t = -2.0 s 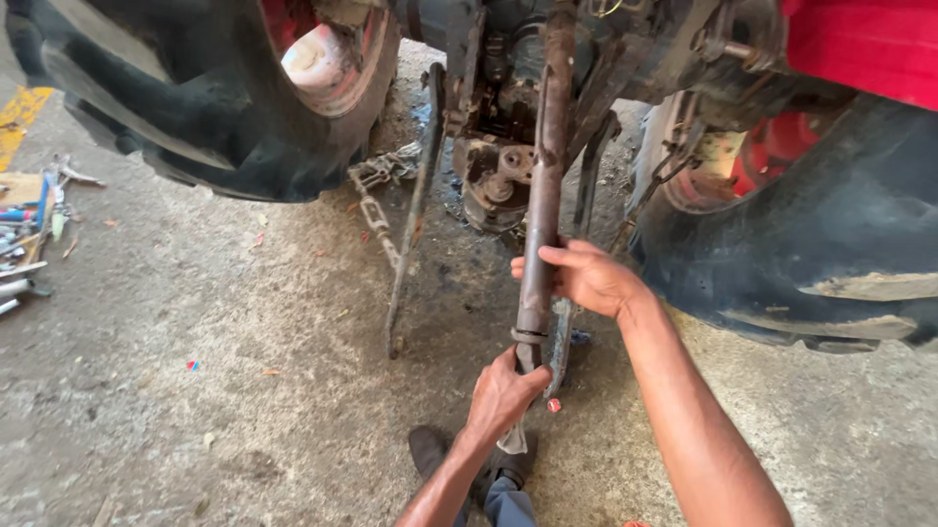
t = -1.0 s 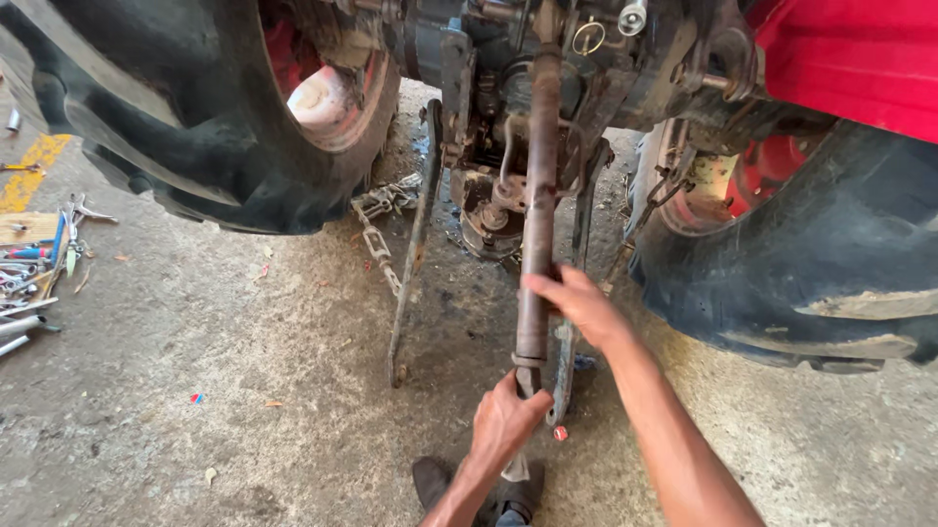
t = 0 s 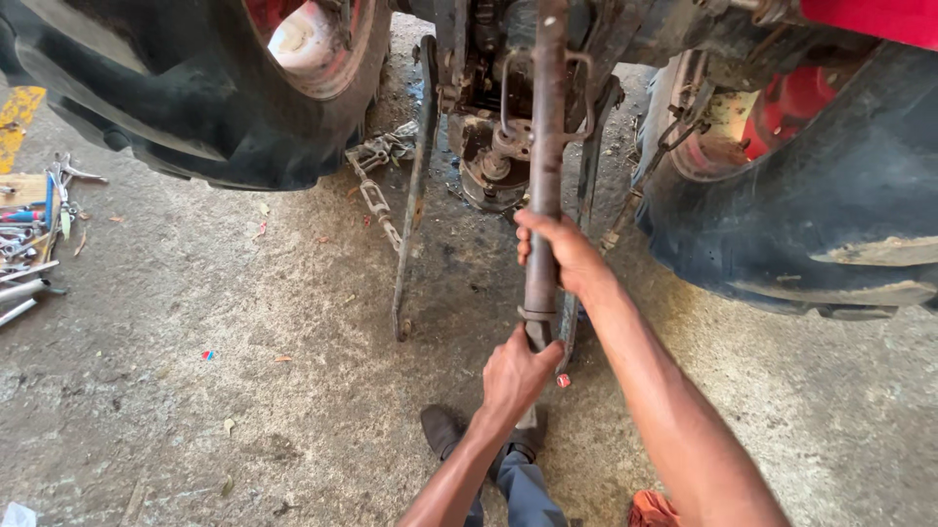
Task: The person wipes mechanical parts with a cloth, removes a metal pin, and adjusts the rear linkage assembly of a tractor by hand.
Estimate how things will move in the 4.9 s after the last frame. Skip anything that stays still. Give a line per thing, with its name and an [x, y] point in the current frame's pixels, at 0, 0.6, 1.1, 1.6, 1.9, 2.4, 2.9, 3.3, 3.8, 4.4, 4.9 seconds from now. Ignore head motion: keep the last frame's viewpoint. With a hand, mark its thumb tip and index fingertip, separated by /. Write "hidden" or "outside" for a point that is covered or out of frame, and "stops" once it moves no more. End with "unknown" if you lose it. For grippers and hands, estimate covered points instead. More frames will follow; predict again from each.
rusty top link bar: [545, 176] [570, 155] [564, 136] [555, 133] [546, 137] [504, 226] stops
dirty white cloth: [526, 417] [560, 401] [548, 366] [503, 389] [495, 395] [546, 374] [559, 385] [281, 211] [448, 316] outside outside
left hand: [560, 348]/[535, 339] [594, 332]/[563, 328] [582, 315]/[558, 303] [529, 336]/[524, 335] [516, 342]/[513, 341] [554, 361]/[535, 327] [544, 360]/[527, 312] [260, 186]/[278, 147] [431, 312]/[465, 320] outside outside
right hand: [523, 218]/[523, 214] [541, 217]/[563, 208] [542, 212]/[579, 195] [544, 225]/[561, 212] [537, 223]/[564, 204] [548, 326]/[511, 323] [534, 259]/[489, 246] [308, 242]/[295, 219] [490, 302]/[475, 263] outside outside

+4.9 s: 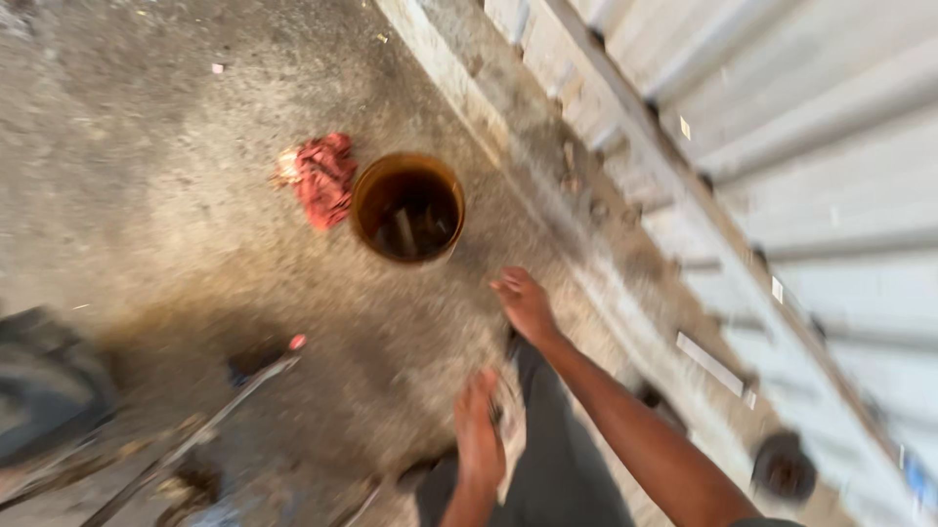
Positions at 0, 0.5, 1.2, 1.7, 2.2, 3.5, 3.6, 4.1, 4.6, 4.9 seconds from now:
dirty white cloth: [509, 425] [545, 357] hidden hidden hidden hidden [345, 511] [309, 518] [297, 469] [292, 485]
metal hitch pin: [570, 165] [570, 165] [531, 292] [418, 441] outside [287, 500] [308, 494] [265, 526] [274, 489] [277, 502]
small ring linchpin: hidden hidden hidden hidden outside [281, 507] [279, 503] [255, 506] [227, 503] [201, 495]
left hand: [480, 379]/[483, 370] [529, 343]/[521, 325] [503, 322]/[481, 290] [430, 463]/[426, 468] outside [292, 521]/[301, 524] [298, 512]/[311, 514] [264, 524]/[271, 516] [264, 486]/[274, 480] [267, 502]/[278, 505]
right hand: [498, 288]/[505, 271] [574, 215]/[574, 194] [533, 282]/[519, 282] [421, 444]/[404, 446] outside [256, 491]/[266, 497] [263, 491]/[278, 494] [252, 478]/[266, 480] [233, 467]/[244, 468] [221, 476]/[215, 473]

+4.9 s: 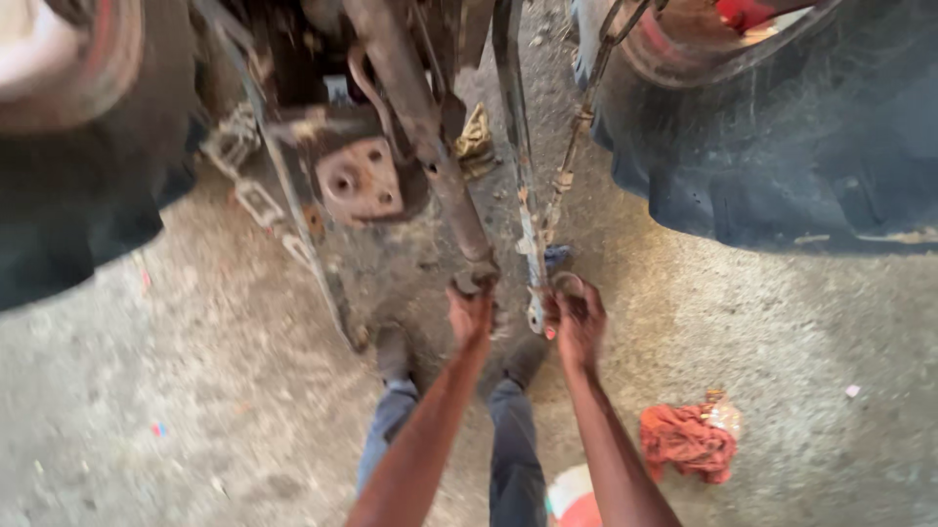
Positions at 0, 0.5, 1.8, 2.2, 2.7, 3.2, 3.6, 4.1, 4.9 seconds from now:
dirty white cloth: [491, 315] [462, 321] [473, 306] [469, 306] [470, 318] [495, 428] outside outside outside
metal hitch pin: [476, 281] [492, 264] [502, 264] [494, 269] [486, 247] hidden hidden hidden hidden
small ring linchpin: [564, 284] [548, 248] [533, 249] [527, 254] [520, 232] hidden hidden hidden hidden
left hand: [488, 284]/[472, 281] [481, 286]/[478, 266] [466, 266]/[477, 268] [464, 270]/[475, 269] [448, 280]/[467, 279] [537, 369]/[562, 339] outside outside outside/[322, 465]
right hand: [563, 293]/[565, 281] [563, 238]/[549, 226] [541, 245]/[531, 228] [524, 255]/[514, 262] [524, 313]/[513, 304] [590, 432]/[576, 380] outside outside outside

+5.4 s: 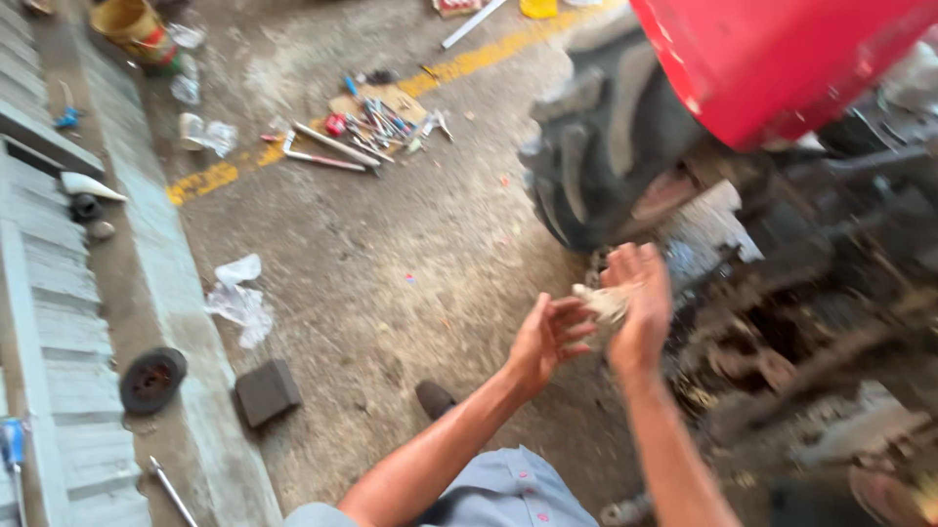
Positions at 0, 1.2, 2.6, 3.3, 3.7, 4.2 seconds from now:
dirty white cloth: [605, 302] [415, 60] outside outside outside outside
left hand: [550, 294]/[588, 298] [428, 75]/[438, 49] outside outside outside outside
right hand: [633, 275]/[637, 247] [415, 39]/[411, 13] outside outside outside outside

